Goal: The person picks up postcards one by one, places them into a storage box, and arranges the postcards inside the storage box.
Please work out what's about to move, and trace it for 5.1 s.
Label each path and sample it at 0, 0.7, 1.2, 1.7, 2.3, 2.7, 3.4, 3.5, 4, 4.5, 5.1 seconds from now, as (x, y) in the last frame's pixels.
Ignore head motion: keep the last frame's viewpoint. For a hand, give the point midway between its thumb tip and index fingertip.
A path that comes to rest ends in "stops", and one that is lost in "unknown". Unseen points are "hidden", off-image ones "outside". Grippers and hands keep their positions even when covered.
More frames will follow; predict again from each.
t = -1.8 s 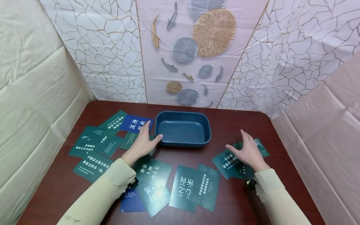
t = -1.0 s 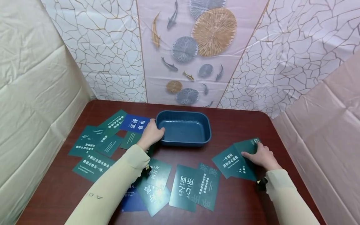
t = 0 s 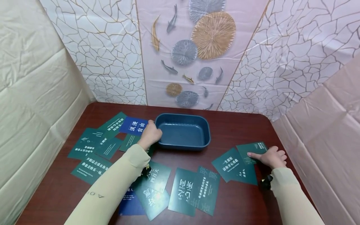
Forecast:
dark green postcard with small corner text: (252, 153) (253, 152) (252, 153) (253, 153) (253, 153) (253, 153) (258, 150) (258, 148) (229, 127) (198, 129) (186, 135)
right hand: (264, 152) (267, 152) (267, 150) (267, 151) (265, 152) (264, 151) (276, 145) (275, 141) (247, 126) (215, 124) (202, 132)

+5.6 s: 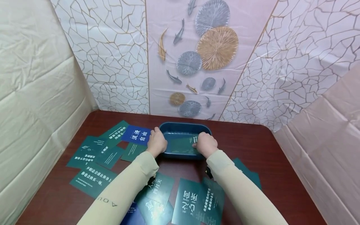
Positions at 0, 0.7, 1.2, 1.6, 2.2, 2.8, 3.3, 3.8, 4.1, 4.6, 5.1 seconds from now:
green postcard with two lines reading 一生很短 请你开心勇敢: (238, 166) (238, 166) (238, 166) (238, 166) (238, 166) (237, 176) (238, 177) (237, 175) (237, 174) (241, 176) (246, 175)
right hand: (198, 146) (200, 141) (198, 141) (213, 135) (237, 157) (237, 163) (237, 164) (237, 163) (238, 164) (246, 161) (248, 156)

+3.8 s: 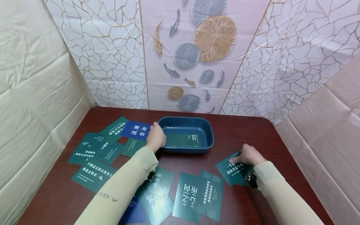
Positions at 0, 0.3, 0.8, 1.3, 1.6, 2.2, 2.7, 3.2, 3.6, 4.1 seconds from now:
green postcard with two lines reading 一生很短 请你开心勇敢: (233, 168) (233, 168) (237, 168) (242, 167) (241, 162) (229, 135) (194, 132) (185, 136) (181, 139) (181, 141)
right hand: (237, 157) (238, 157) (246, 155) (248, 150) (249, 146) (245, 126) (208, 121) (198, 127) (195, 133) (195, 137)

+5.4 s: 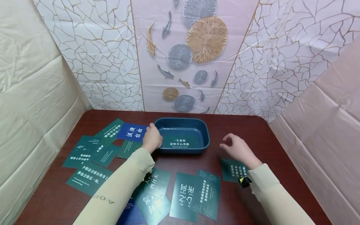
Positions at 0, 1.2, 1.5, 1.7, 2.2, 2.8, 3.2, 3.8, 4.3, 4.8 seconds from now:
green postcard with four short lines of white text: (237, 171) (240, 172) (240, 172) (241, 173) (241, 173) (238, 171) (235, 163) (227, 136) (199, 124) (185, 133)
right hand: (224, 143) (240, 166) (240, 166) (240, 166) (241, 166) (239, 162) (241, 152) (237, 129) (212, 118) (194, 125)

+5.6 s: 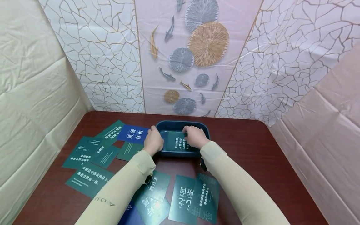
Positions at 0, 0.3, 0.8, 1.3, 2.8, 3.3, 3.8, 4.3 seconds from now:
right hand: (187, 134) (185, 137) (186, 140) (187, 140) (210, 165) (208, 172) (207, 182) (205, 182)

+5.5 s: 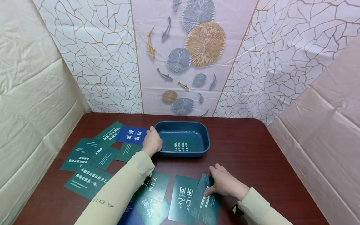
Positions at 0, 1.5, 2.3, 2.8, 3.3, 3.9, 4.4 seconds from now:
green postcard with two text lines and faded large characters: (205, 200) (205, 155) (183, 135) (179, 140) (179, 142) stops
right hand: (209, 185) (221, 144) (199, 130) (196, 134) (197, 135) (195, 139) (195, 139)

